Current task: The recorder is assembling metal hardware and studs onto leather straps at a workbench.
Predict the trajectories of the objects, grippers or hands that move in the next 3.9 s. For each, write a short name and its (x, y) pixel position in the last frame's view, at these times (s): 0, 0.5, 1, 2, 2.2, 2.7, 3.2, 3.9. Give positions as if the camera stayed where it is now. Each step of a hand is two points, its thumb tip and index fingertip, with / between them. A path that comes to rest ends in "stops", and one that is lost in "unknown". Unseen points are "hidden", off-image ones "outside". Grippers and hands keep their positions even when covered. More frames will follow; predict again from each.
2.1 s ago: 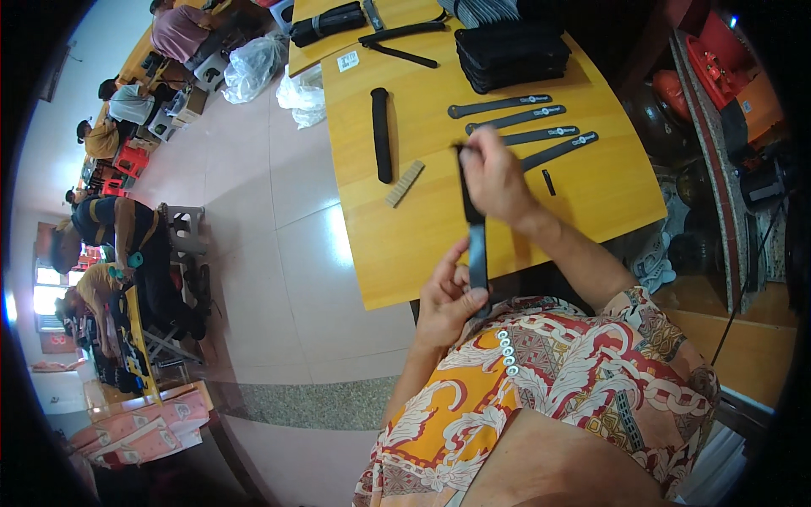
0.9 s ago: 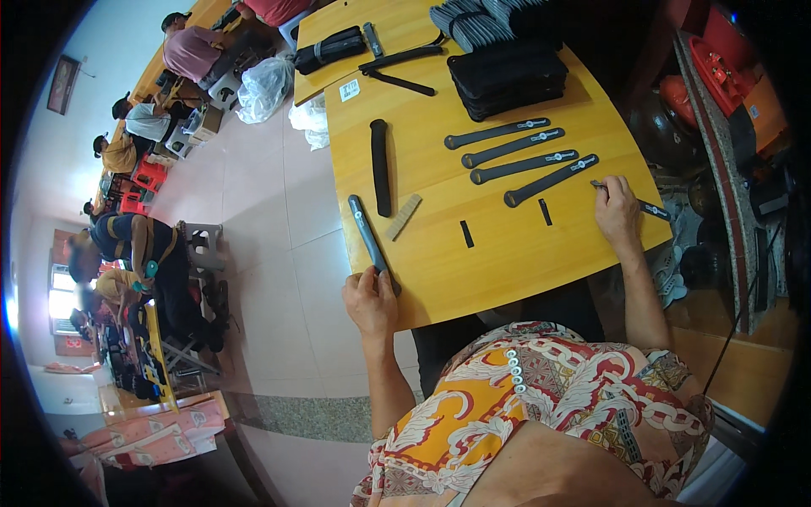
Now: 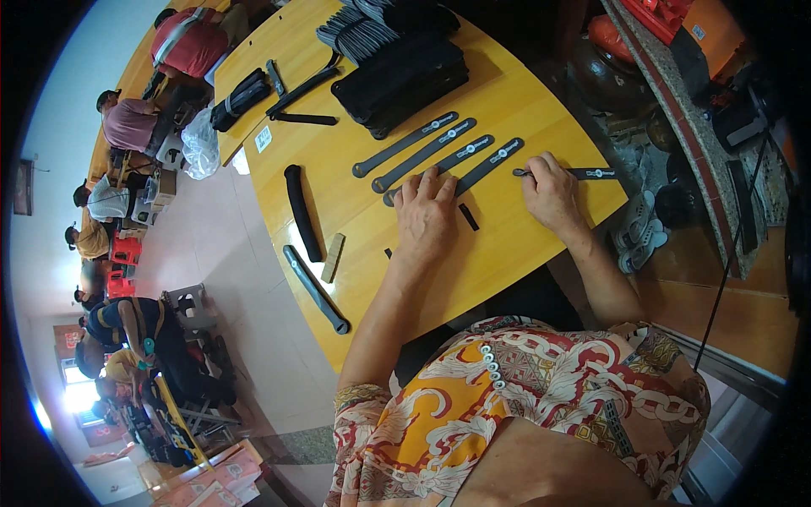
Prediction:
grey strap with white logo: (570, 174) (570, 175) (506, 221) (491, 242) (497, 251) (436, 224) stops
thin metal pick tool: hidden hidden hidden hidden (513, 214) (490, 182) hidden hidden
left hand: (446, 200)/(452, 179) (440, 187)/(445, 166) (458, 244)/(465, 243) (473, 297)/(488, 287) (457, 288)/(466, 279) (386, 257)/(384, 248) (390, 257)/(391, 244) (398, 259)/(390, 245)
right hand: (528, 174)/(531, 169) (530, 173)/(533, 168) (478, 251)/(475, 245) (502, 222)/(493, 212) (513, 225)/(511, 215) (490, 187)/(490, 182) (489, 188)/(494, 175) (492, 166)/(489, 163)

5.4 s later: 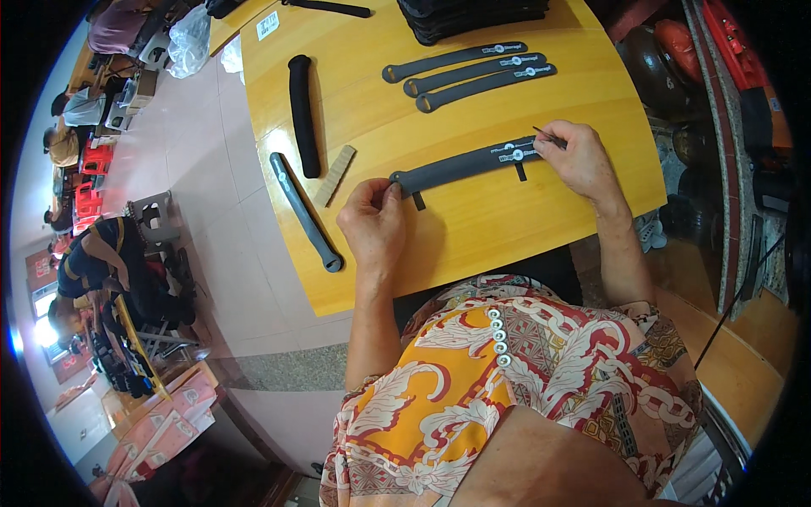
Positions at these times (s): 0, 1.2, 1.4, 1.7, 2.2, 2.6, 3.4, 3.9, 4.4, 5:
grey strap with white logo: (485, 84) (485, 84) (485, 84) (485, 84) (485, 84) (485, 84) (486, 87) (488, 105) (488, 160) (470, 175)
thin metal pick tool: (547, 136) (554, 142) (545, 143) (546, 143) (547, 131) (547, 127) hidden hidden (578, 139) (556, 146)
left hand: (392, 186)/(388, 184) (392, 194)/(386, 191) (387, 195)/(382, 194) (388, 194)/(382, 192) (387, 196)/(372, 204) (390, 179)/(375, 196) (425, 108)/(420, 100) (424, 125)/(422, 116) (412, 177)/(411, 174) (395, 199)/(391, 197)
right hand: (539, 142)/(542, 141) (540, 149)/(546, 147) (534, 150)/(541, 148) (534, 154)/(542, 152) (535, 147)/(545, 141) (534, 143)/(545, 138) (540, 73)/(549, 63) (550, 98)/(558, 92) (573, 146)/(572, 139) (544, 153)/(544, 148)

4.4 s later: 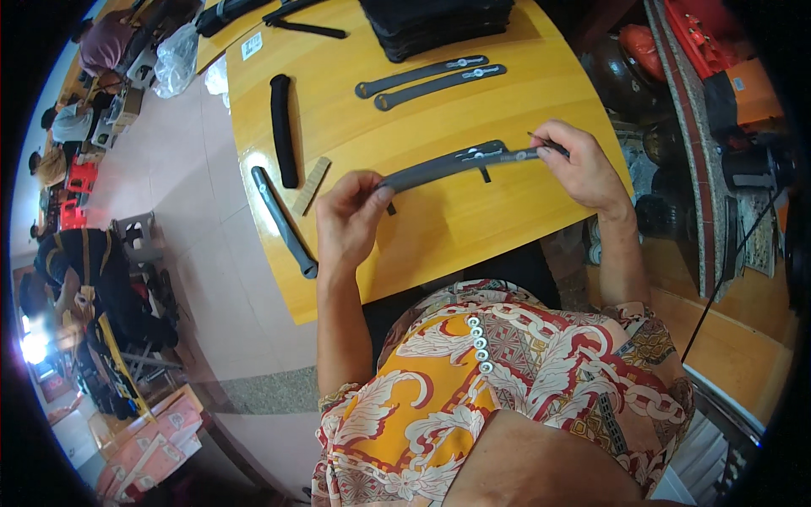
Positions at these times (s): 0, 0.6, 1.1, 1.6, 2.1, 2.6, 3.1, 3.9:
grey strap with white logo: (459, 167) (442, 184) (442, 184) (440, 186) (440, 186) (438, 183) stops
grey strap with white logo: (440, 84) (440, 84) (440, 84) (440, 84) (440, 84) (440, 84) (440, 84) (445, 103)
thin metal pick tool: (546, 142) (526, 152) (526, 152) (523, 153) (518, 151) (514, 146) (534, 98) hidden
left hand: (386, 187)/(385, 185) (371, 211)/(367, 209) (370, 207)/(364, 208) (368, 207)/(364, 211) (366, 208)/(361, 211) (367, 206)/(354, 216) (348, 165)/(343, 161) (385, 124)/(377, 119)
right hand: (541, 149)/(540, 143) (515, 159)/(514, 155) (516, 158)/(516, 154) (514, 158)/(515, 156) (512, 157)/(515, 156) (509, 157)/(517, 145) (525, 100)/(529, 102) (510, 93)/(514, 86)

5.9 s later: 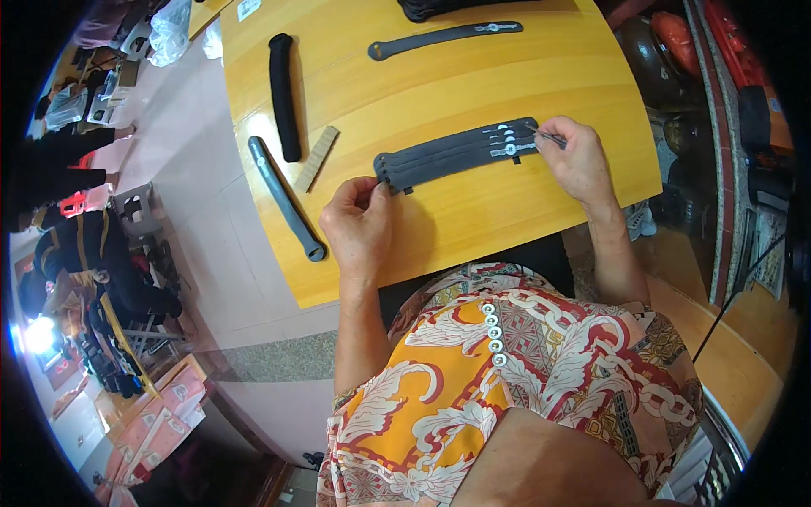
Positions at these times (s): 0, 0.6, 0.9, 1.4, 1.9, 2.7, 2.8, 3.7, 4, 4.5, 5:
grey strap with white logo: (444, 35) (444, 35) (444, 35) (444, 35) (444, 35) (443, 38) (445, 39) (473, 152) (465, 173) (461, 167) (456, 168)
thin metal pick tool: (545, 134) (542, 134) (543, 134) (542, 132) (539, 116) hidden hidden (572, 120) (554, 141) (551, 139) (547, 137)
left hand: (377, 185)/(374, 185) (375, 185)/(373, 185) (376, 184)/(372, 185) (381, 182)/(374, 182) (378, 177)/(369, 185) (378, 55)/(370, 45) (380, 57)/(371, 47) (392, 173)/(388, 162) (388, 200)/(386, 192) (382, 190)/(375, 190) (378, 189)/(372, 191)
right hand: (538, 137)/(539, 132) (534, 138)/(537, 133) (535, 136)/(538, 131) (535, 135)/(539, 132) (532, 129)/(540, 120) (509, 29)/(509, 17) (506, 32)/(509, 17) (558, 131)/(557, 120) (541, 148)/(540, 143) (537, 144)/(538, 144) (535, 145)/(538, 147)

